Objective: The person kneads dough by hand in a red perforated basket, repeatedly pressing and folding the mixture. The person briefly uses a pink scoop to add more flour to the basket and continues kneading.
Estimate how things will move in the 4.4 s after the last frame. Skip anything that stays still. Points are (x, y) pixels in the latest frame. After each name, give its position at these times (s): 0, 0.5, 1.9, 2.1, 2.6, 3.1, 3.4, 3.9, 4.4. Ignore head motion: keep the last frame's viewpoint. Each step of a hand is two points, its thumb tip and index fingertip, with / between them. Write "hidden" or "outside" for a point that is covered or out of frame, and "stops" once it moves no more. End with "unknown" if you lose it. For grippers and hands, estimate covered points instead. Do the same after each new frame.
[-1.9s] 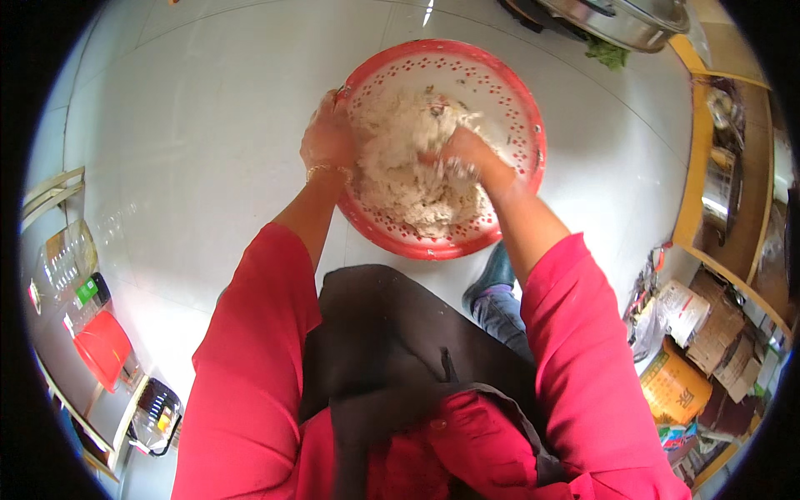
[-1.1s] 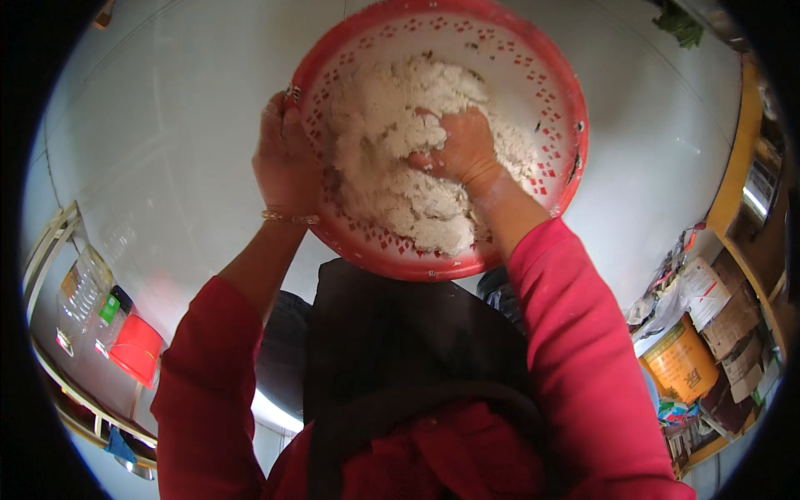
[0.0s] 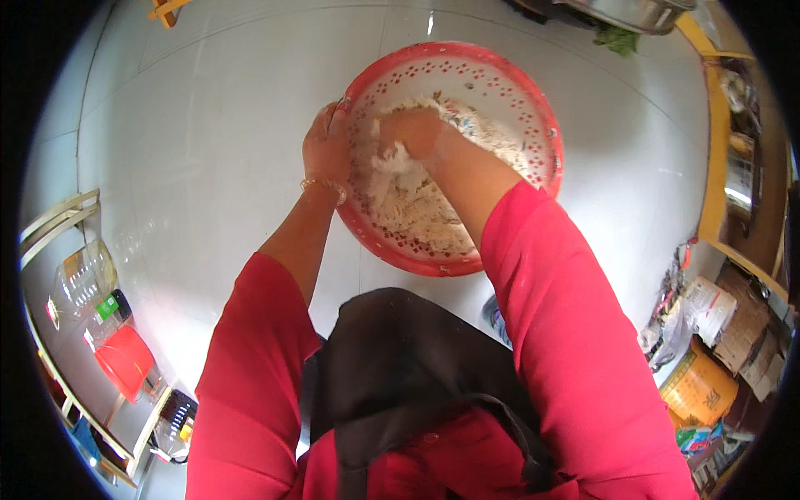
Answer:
right hand: (390, 158)/(398, 140) (435, 190)/(448, 176) (374, 184)/(385, 167) (408, 233)/(427, 212) (398, 184)/(402, 147) (382, 137)/(412, 132) (423, 190)/(451, 190) (420, 188)/(442, 188) (403, 157)/(421, 136)

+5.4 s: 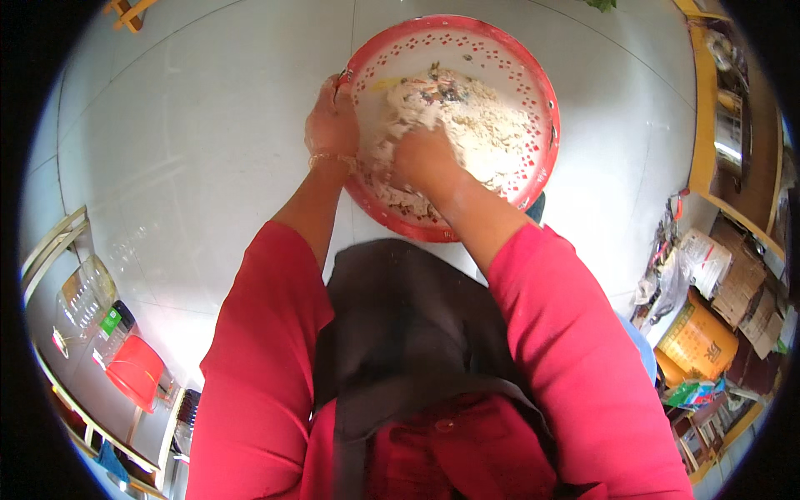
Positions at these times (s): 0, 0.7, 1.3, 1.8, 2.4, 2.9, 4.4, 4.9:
left hand: (345, 83)/(338, 79) (338, 95)/(332, 89) (342, 83)/(334, 77) (336, 91)/(328, 85) (337, 88)/(329, 82) (338, 83)/(333, 75) (348, 167)/(349, 166) (354, 87)/(343, 76)
right hand: (397, 180)/(402, 162) (373, 142)/(381, 112) (420, 159)/(446, 145) (415, 154)/(442, 150) (397, 116)/(417, 99) (387, 109)/(387, 98) (415, 144)/(431, 125) (451, 74)/(439, 62)

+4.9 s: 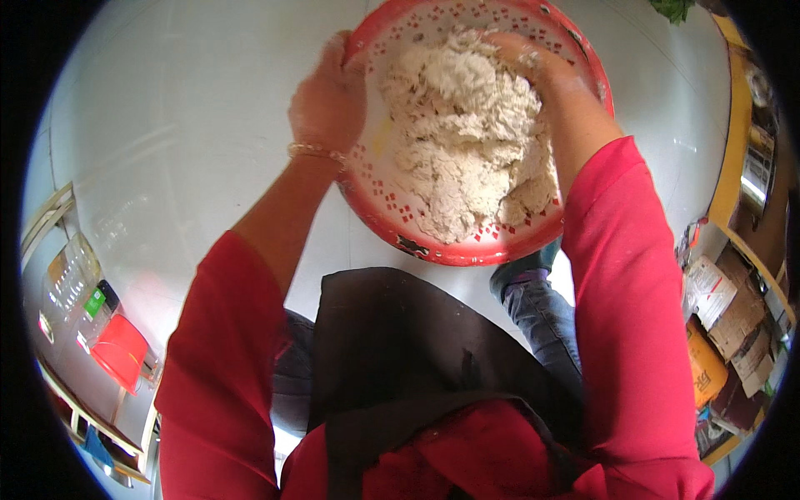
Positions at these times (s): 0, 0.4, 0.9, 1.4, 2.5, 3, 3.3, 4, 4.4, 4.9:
red and white enamel basin: (472, 127) (478, 122) (476, 111) (472, 114) (476, 114) (473, 103) (466, 98) (476, 106) (472, 100) (464, 108)
crumbly white dough: (469, 135) (471, 138) (468, 139) (463, 124) (451, 126) (446, 126) (443, 124) (455, 107) (454, 117) (446, 121)
left hand: (359, 58)/(346, 44) (361, 54)/(347, 43) (347, 68)/(336, 49) (345, 52)/(333, 36) (353, 62)/(335, 46) (340, 72)/(329, 52) (334, 68)/(322, 47) (350, 57)/(333, 45) (342, 67)/(325, 57) (337, 63)/(330, 48)
right hand: (481, 56)/(467, 40) (440, 188)/(457, 148) (409, 143)/(416, 108) (387, 92)/(423, 83) (440, 125)/(467, 120) (432, 75)/(451, 54) (436, 42)/(459, 28) (443, 166)/(452, 160) (402, 118)/(411, 97) (411, 102)/(414, 88)

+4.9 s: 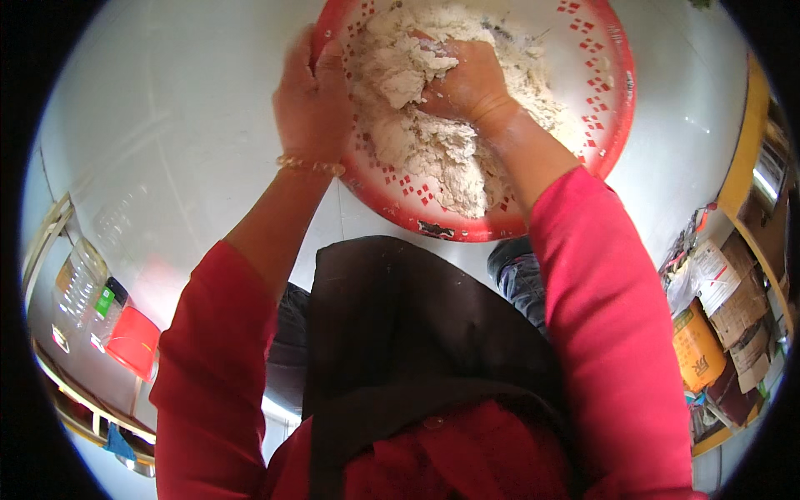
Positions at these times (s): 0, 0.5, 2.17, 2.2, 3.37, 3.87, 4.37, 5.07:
red and white enamel basin: (472, 94) (480, 91) (472, 87) (473, 86) (466, 93) (467, 83) (489, 93) (495, 94)
crumbly white dough: (452, 102) (472, 97) (450, 108) (449, 106) (450, 103) (453, 89) (481, 103) (478, 100)
left hand: (332, 50)/(323, 33) (345, 42)/(332, 32) (315, 69)/(313, 57) (316, 70)/(315, 57) (314, 68)/(307, 59) (317, 54)/(315, 44) (341, 59)/(339, 49) (349, 53)/(343, 47)
right hand: (415, 83)/(417, 67) outside (409, 92)/(410, 65) (410, 91)/(411, 64) (371, 89)/(377, 87) (378, 113)/(382, 107) (552, 96)/(543, 87) (412, 107)/(426, 110)

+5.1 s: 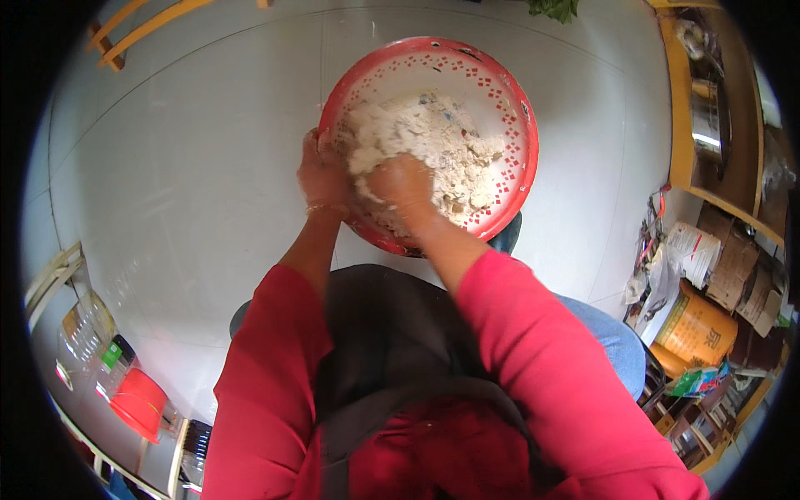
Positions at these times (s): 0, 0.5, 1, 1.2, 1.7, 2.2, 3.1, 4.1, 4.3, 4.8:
crumbly white dough: (421, 156) (414, 160) (405, 158) (414, 163) (422, 159) (415, 164) (422, 154) (429, 178) (437, 183) (442, 150)
left hand: (324, 133)/(320, 130) (320, 143)/(316, 136) (331, 137)/(327, 134) (330, 134)/(327, 133) (330, 142)/(328, 139) (323, 152)/(322, 147) (325, 141)/(321, 130) (330, 133)/(334, 124) (334, 126)/(334, 119) (335, 126)/(334, 118)
right hand: (374, 170)/(385, 172) (364, 149)/(375, 149) (396, 120)/(400, 118) (426, 172)/(429, 161) (395, 196)/(399, 190) (384, 177)/(394, 171) (417, 74)/(407, 78) (365, 153)/(366, 149) (382, 171)/(385, 162) (465, 102)/(458, 87)

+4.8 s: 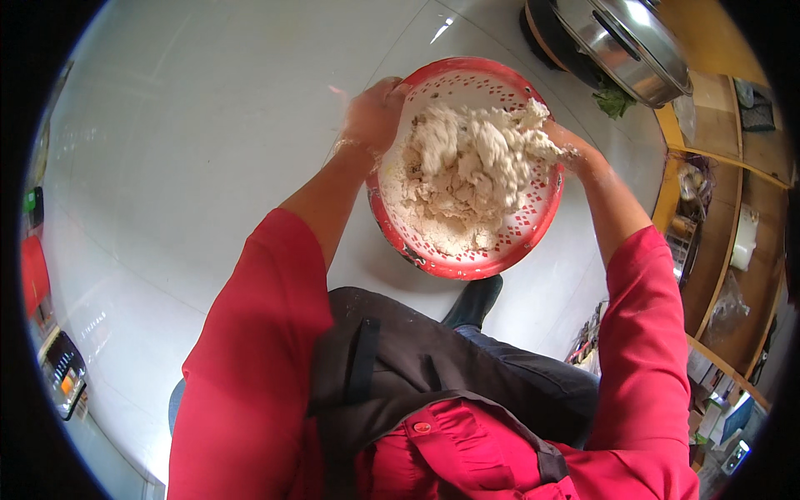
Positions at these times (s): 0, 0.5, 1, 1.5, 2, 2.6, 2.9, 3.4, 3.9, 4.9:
crumbly white dough: (465, 172) (460, 165) (461, 162) (456, 148) (468, 165) (459, 148) (470, 151) (465, 151) stops
right hand: (513, 139)/(507, 128) (469, 159)/(452, 139) (440, 233)/(418, 222) (465, 154)/(466, 149) (453, 241)/(440, 229) (459, 143)/(459, 142) (525, 171)/(514, 144) (426, 183)/(411, 169) (434, 176)/(431, 174) (505, 156)/(501, 154)

